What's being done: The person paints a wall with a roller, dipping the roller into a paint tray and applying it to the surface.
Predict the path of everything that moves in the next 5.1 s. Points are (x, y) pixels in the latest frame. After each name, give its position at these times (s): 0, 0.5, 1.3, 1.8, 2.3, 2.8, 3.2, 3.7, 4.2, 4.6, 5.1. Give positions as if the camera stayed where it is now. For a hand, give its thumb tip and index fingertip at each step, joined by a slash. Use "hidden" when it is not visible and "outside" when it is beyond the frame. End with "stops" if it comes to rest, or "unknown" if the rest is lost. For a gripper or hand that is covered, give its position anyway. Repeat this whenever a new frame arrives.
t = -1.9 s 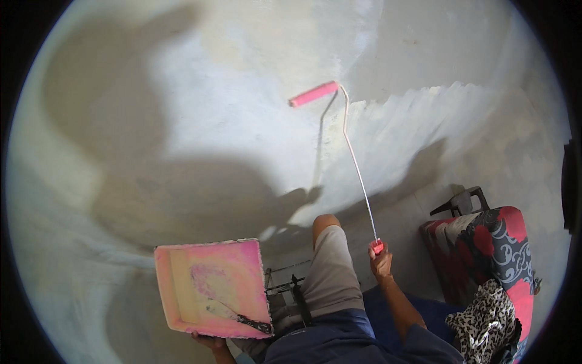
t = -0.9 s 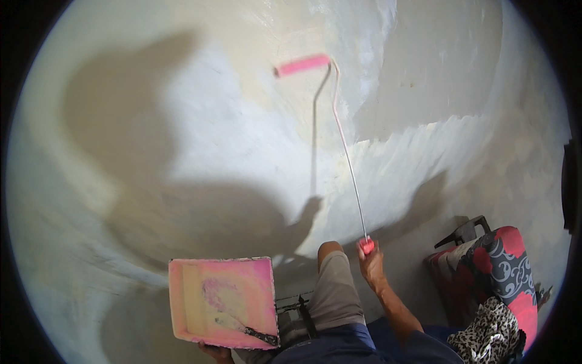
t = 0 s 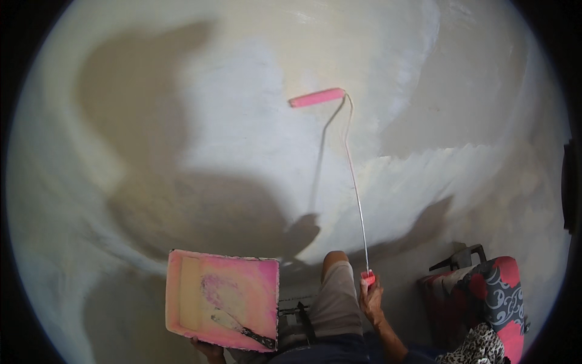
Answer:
pink long-handled paint roller: (355, 180) (374, 162) (367, 197) (353, 175) (394, 198) (409, 181) (406, 157) (383, 204) (361, 256) (376, 244) (326, 229)
right hand: (363, 278)/(369, 275) (370, 271)/(373, 268) (366, 287)/(375, 284) (358, 274)/(364, 271) (382, 289)/(383, 284) (406, 268)/(410, 261) (403, 249)/(402, 248) (382, 280)/(383, 281) (360, 314)/(363, 316) (377, 315)/(380, 316) (383, 296)/(391, 289)

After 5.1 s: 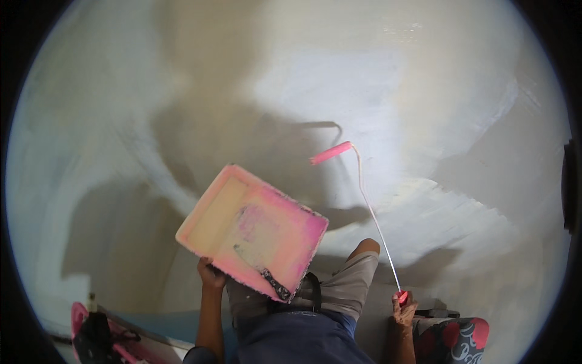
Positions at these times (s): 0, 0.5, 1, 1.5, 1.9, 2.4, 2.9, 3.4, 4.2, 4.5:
pink long-handled paint roller: (374, 217) (324, 224) (307, 237) (315, 225) (313, 234) (316, 243) (326, 249) (323, 252) (313, 264) (327, 206)
right hand: (393, 296)/(401, 293) (397, 288)/(406, 285) (382, 276)/(397, 267) (391, 273)/(402, 268) (382, 279)/(394, 273) (393, 284)/(403, 275) (399, 295)/(408, 286) (400, 298)/(411, 291) (371, 321)/(381, 313) (360, 311)/(368, 305)

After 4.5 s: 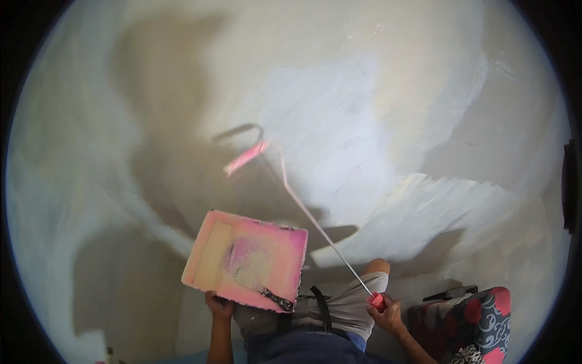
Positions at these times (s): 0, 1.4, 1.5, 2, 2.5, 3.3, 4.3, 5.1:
pink long-handled paint roller: (312, 219) (364, 162) (366, 146) (349, 169) (381, 161) (372, 171) (367, 212) (381, 222)
left hand: (214, 292)/(216, 285) (214, 289)/(216, 284) (214, 294)/(214, 288) (209, 295)/(213, 285) (211, 294)/(214, 287) (209, 294)/(211, 287) (206, 290)/(211, 289) (203, 296)/(208, 289)
right hand: (367, 307)/(374, 300) (354, 264)/(350, 267) (359, 250)/(355, 253) (338, 270)/(334, 276) (362, 261)/(355, 271) (358, 276)/(352, 280) (365, 307)/(357, 310) (378, 307)/(370, 317)

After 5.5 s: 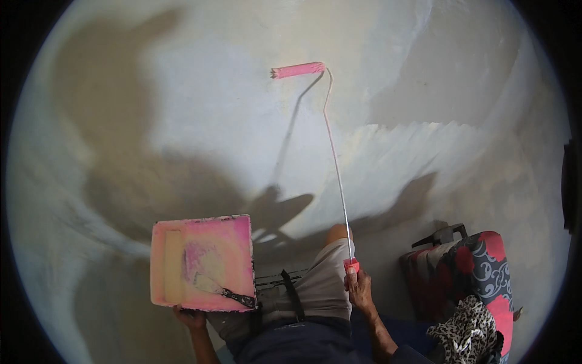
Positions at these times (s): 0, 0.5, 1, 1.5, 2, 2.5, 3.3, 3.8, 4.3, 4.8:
pink long-handled paint roller: (336, 164) (353, 163) (351, 161) (375, 100) (360, 163) (344, 218) (344, 200) (347, 220) (347, 231) (323, 219)
left hand: (178, 305)/(180, 296) (179, 304)/(180, 295) (179, 303)/(181, 295) (183, 300)/(184, 299) (183, 303)/(186, 305) (178, 305)/(179, 292) (176, 306)/(175, 293) (177, 306)/(175, 295) (178, 305)/(177, 295) (183, 296)/(184, 282)
right hand: (351, 271)/(348, 277) (363, 268)/(356, 280) (361, 264)/(355, 274) (382, 214)/(374, 227) (367, 257)/(362, 268) (353, 291)/(354, 289) (343, 272)/(348, 273) (346, 284)/(349, 284) (351, 295)/(355, 294) (378, 285)/(384, 282)

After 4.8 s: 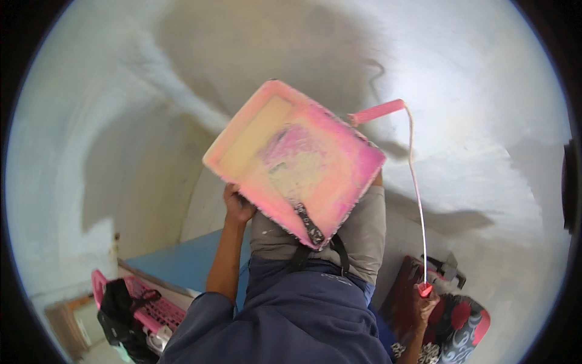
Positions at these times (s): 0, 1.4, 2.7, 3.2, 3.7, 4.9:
pink long-handled paint roller: (417, 191) (375, 179) (360, 195) (404, 176) (462, 136) (429, 151)
pink paint tray with scraper: (294, 162) (287, 161) (290, 158) (288, 158) (284, 158) (262, 170)
left hand: (235, 186)/(245, 169) (237, 187)/(249, 164) (233, 186)/(246, 169) (230, 186)/(233, 179) (231, 187)/(236, 179) (212, 203)/(216, 193)
right hand: (417, 286)/(421, 287) (459, 255)/(466, 239) (426, 264)/(437, 251) (406, 286)/(411, 284) (415, 228)/(412, 226) (385, 191)/(386, 200)

